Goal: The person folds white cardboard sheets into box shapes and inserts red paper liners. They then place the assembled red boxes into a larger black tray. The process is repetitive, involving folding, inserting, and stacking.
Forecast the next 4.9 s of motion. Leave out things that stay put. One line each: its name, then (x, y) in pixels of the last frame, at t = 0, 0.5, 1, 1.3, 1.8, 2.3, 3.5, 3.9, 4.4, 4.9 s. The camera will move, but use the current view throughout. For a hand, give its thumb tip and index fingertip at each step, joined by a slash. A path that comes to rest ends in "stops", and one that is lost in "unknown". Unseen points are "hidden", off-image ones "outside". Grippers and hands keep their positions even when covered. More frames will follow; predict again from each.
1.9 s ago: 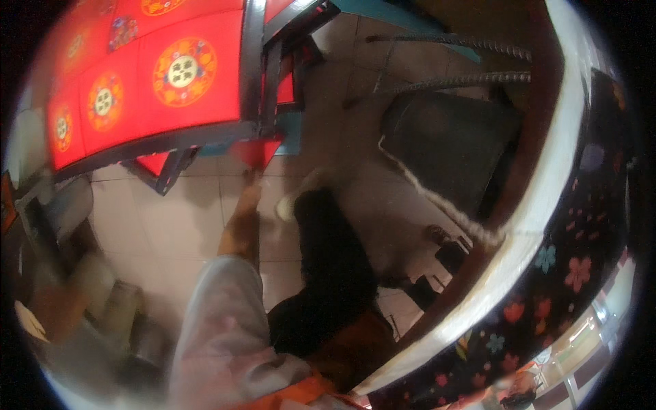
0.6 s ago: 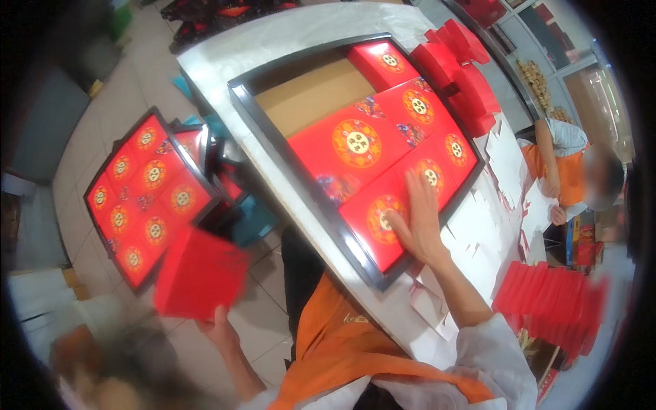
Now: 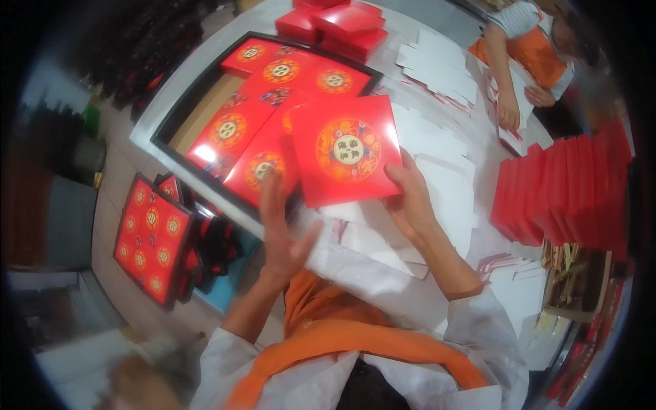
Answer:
red box with gold emblem: (346, 150) (207, 91) (200, 98) (203, 99) (222, 78) stops
red folding box with white inside: (395, 225) (395, 225) (395, 225) (395, 225) (395, 225) (399, 223) (392, 264) (390, 265) (370, 290) (372, 286)
left hand: (319, 215)/(278, 169) (188, 103)/(181, 103) (190, 102)/(173, 107) (192, 107)/(185, 112) (241, 93)/(231, 78) (325, 193)/(316, 180) (401, 239)/(391, 232) (403, 242)/(393, 238) (390, 275)/(385, 268) (392, 273)/(390, 267)
right hand: (389, 163)/(382, 145) (456, 165)/(445, 148) (453, 201)/(446, 191) (441, 191)/(432, 180) (467, 227)/(473, 213) (469, 242)/(478, 229) (432, 251)/(424, 237) (429, 253)/(420, 242) (408, 280)/(402, 263) (405, 286)/(406, 265)

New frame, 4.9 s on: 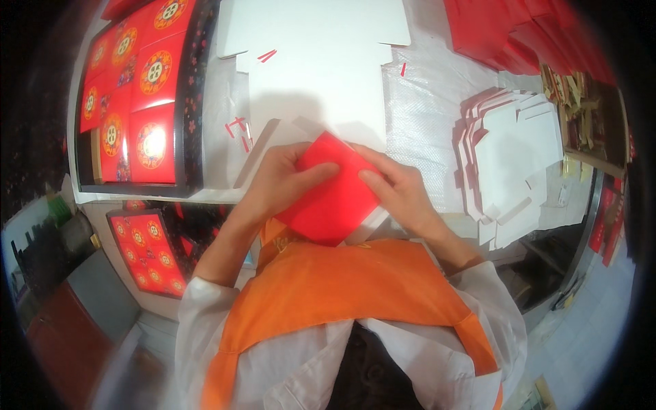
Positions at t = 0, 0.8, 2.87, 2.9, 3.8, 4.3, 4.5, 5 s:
red folding box with white inside: (328, 190) (324, 187) (318, 199) (317, 199) (314, 197) (316, 180) (335, 109) (329, 199)
left hand: (336, 168)/(335, 158) (323, 163)/(320, 133) (307, 161)/(303, 156) (307, 161)/(303, 156) (303, 157)/(298, 144) (312, 139)/(294, 108) (270, 92)/(198, 44) (297, 174)/(295, 162)
right hand: (364, 175)/(354, 147) (360, 162)/(346, 144) (350, 165)/(333, 151) (350, 165)/(333, 151) (346, 169)/(330, 154) (354, 167)/(341, 139) (390, 126)/(403, 79) (369, 159)/(353, 153)

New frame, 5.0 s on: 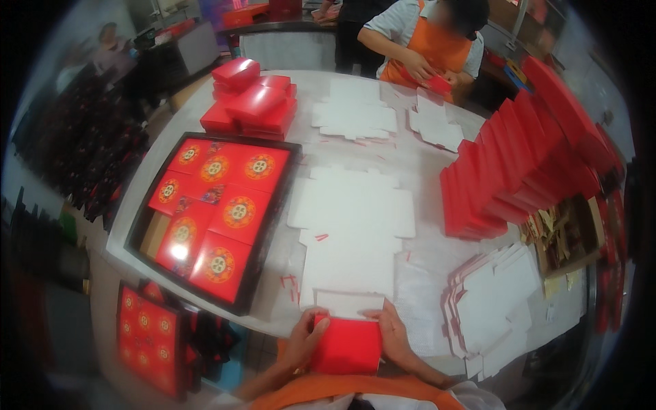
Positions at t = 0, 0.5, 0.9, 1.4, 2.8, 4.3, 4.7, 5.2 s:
red folding box with white inside: (346, 343) (345, 344) (345, 345) (351, 347) (351, 355) (324, 265) (316, 271) (335, 275)
gold plastic packet: hidden hidden hidden hidden hidden (440, 255) (363, 234) hidden
left hand: (326, 323)/(325, 314) (334, 321)/(324, 312) (330, 320)/(329, 318) (326, 323)/(329, 318) (332, 343)/(329, 324) (295, 264)/(270, 241) (284, 273)/(264, 254) (308, 291)/(277, 276)
right hand: (379, 317)/(368, 313) (379, 315)/(380, 310) (371, 314)/(367, 315) (375, 308)/(364, 311) (362, 328)/(356, 326) (460, 256)/(459, 241) (386, 242)/(386, 231) (374, 295)/(375, 275)

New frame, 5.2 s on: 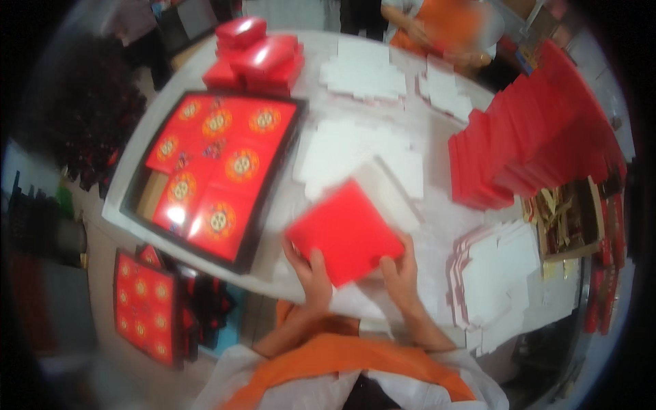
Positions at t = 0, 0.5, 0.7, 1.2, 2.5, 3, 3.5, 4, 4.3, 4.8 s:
red folding box with white inside: (344, 232) (352, 316) (346, 318) (344, 314) (349, 316) (347, 317) (348, 316) (430, 286) (426, 257) (180, 179)
left hand: (314, 248)/(282, 232) (328, 302)/(322, 274) (326, 294)/(329, 281) (325, 299)/(318, 297) (319, 296)/(322, 290) (321, 298)/(326, 297) (313, 302)/(313, 290) (393, 231)/(404, 214) (391, 271)/(384, 229) (185, 222)/(149, 200)
right hand: (384, 255)/(385, 233) (381, 292)/(379, 297) (377, 294)/(373, 297) (377, 288)/(381, 285) (372, 292)/(363, 293) (373, 294)/(363, 294) (371, 304)/(367, 300) (478, 267)/(467, 251) (479, 251)/(471, 235) (338, 185)/(341, 155)

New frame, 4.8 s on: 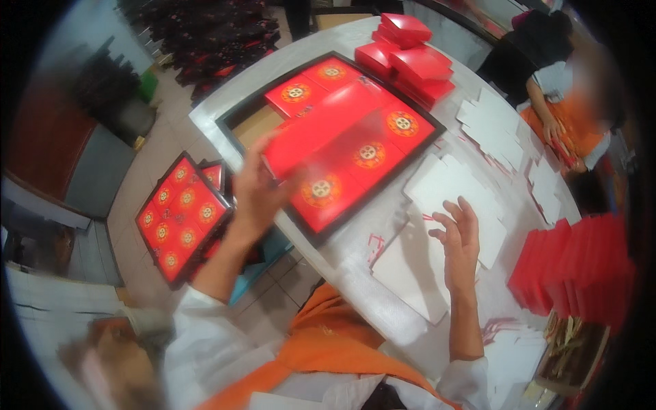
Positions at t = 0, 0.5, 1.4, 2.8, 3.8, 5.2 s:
red folding box with white inside: (323, 131) (248, 118) (254, 112) (252, 107) (251, 114) (253, 114)
left hand: (301, 173)/(280, 131) (232, 138)/(239, 123) (239, 129)/(248, 113) (236, 129)/(248, 111) (237, 106)/(231, 105) (239, 119)/(233, 112)
right hand: (451, 223)/(462, 198) (445, 230)/(445, 221) (444, 235)/(439, 228) (438, 242)/(433, 234) (435, 237)/(430, 230) (438, 243)/(433, 234)

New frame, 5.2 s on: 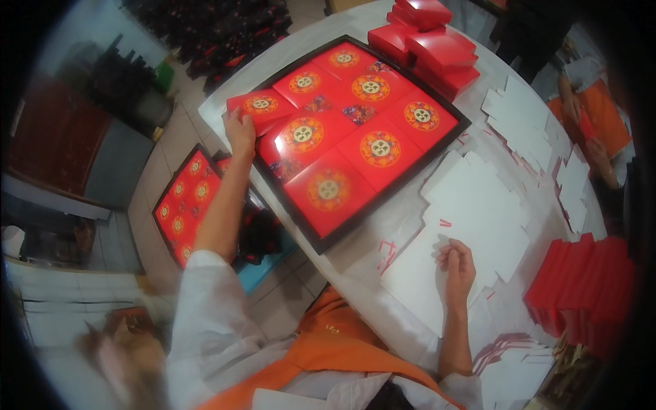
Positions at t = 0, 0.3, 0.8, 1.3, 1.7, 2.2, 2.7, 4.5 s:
red box with gold emblem: (304, 83) (304, 83) (304, 83) (304, 83) (292, 83) (270, 101) (192, 106) (192, 106)
red folding box with white inside: (260, 109) (264, 105) (269, 107) (257, 112) (252, 105) (234, 136) (162, 129) (162, 129)
black tray holding red boxes: (345, 129) (345, 129) (345, 129) (345, 129) (311, 129) (298, 149) (202, 147) (202, 147)
left hand: (246, 115)/(241, 107) (246, 118)/(235, 111) (270, 113)/(262, 105) (264, 156)/(237, 143) (267, 215)/(269, 206) (261, 265)/(256, 251) (159, 238)/(163, 241) (354, 217)/(350, 201)
right hand: (454, 252)/(449, 241) (454, 251)/(449, 241) (451, 254)/(448, 244) (474, 180)/(476, 167) (447, 143)/(449, 144) (426, 157)/(420, 152) (334, 201)/(329, 172) unknown

